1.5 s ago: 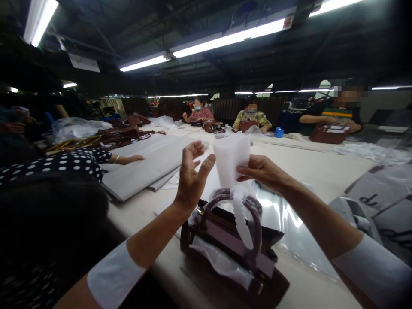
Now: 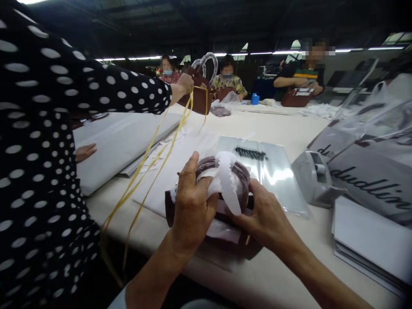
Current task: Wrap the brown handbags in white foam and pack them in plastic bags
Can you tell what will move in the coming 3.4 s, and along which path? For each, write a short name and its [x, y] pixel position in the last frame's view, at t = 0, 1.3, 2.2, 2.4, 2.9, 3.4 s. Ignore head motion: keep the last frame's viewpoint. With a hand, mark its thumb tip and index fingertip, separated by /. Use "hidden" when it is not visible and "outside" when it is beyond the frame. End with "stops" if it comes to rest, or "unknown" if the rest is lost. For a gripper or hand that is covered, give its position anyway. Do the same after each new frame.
brown handbag: [219, 225] [244, 224] [239, 202] [239, 194] [234, 195] [238, 196]
white foam sheet: [209, 180] [176, 207] [247, 148] [247, 148] [241, 156] [225, 184]
left hand: [212, 189]/[214, 177] [200, 265]/[202, 251] [235, 211]/[231, 209] [235, 212]/[230, 210] [272, 135]/[263, 127] [261, 212]/[267, 209]
right hand: [230, 209]/[236, 186] [235, 187]/[244, 165] unknown

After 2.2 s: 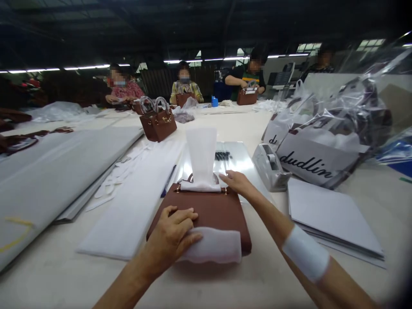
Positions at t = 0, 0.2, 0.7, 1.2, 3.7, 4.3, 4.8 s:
brown handbag: [202, 220] [200, 209] [199, 209] [205, 214] [193, 219] [191, 222] [189, 223]
white foam sheet: [202, 159] [202, 159] [204, 165] [189, 201] [189, 219] [192, 212] [190, 214]
piece of clear tape: hidden hidden hidden hidden [283, 187] [224, 242] [225, 249]
left hand: [198, 233]/[195, 231] [198, 234]/[194, 233] [224, 140]/[216, 133] [222, 227]/[227, 222] [216, 253]/[228, 248] [218, 258]/[228, 250] [219, 258]/[224, 251]

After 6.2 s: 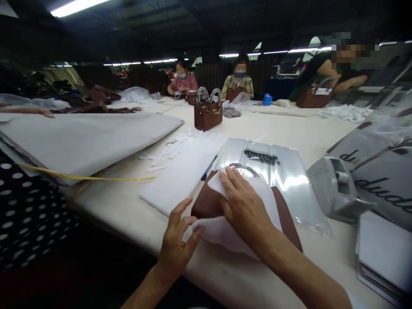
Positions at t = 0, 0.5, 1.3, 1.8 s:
left hand: [197, 229]/[197, 224] [209, 209]/[207, 213] [204, 199]/[205, 194] [200, 227]/[211, 215]
right hand: [227, 197]/[222, 174] [217, 213]/[206, 199] [217, 228]/[200, 217] [209, 240]/[200, 231]

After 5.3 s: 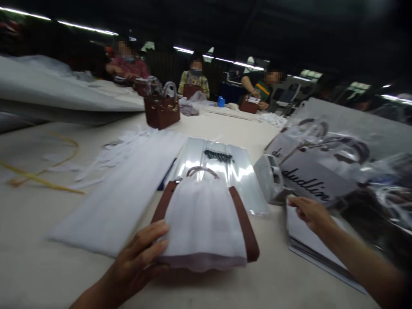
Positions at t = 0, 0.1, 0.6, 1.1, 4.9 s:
brown handbag: [203, 221] [211, 219] [223, 213] [224, 213] [312, 220]
white foam sheet: [203, 221] [210, 219] [222, 208] [223, 208] [359, 229]
piece of clear tape: hidden [279, 194] [159, 251] [160, 262] hidden
left hand: [160, 259]/[167, 246] [158, 266]/[163, 249] [158, 277]/[158, 256] [161, 275]/[161, 257] unknown

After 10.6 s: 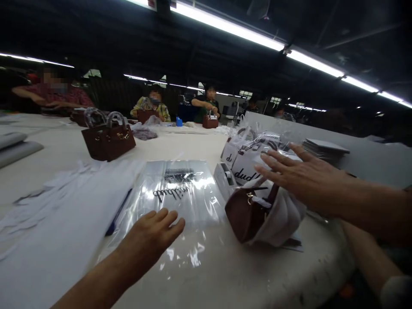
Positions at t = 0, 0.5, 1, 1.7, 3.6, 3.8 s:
brown handbag: [261, 213] [230, 266] outside [196, 287] outside outside
white foam sheet: [283, 219] [248, 262] outside [208, 269] [184, 307] [184, 307]
clear plastic bag with logo: [171, 215] [174, 225] [161, 210] [172, 224] [170, 208] [172, 204]
left hand: [158, 228]/[182, 224] [176, 224]/[171, 226] [168, 201]/[170, 202] [157, 268]/[174, 257] [156, 226]/[157, 222] [153, 225]/[158, 217]

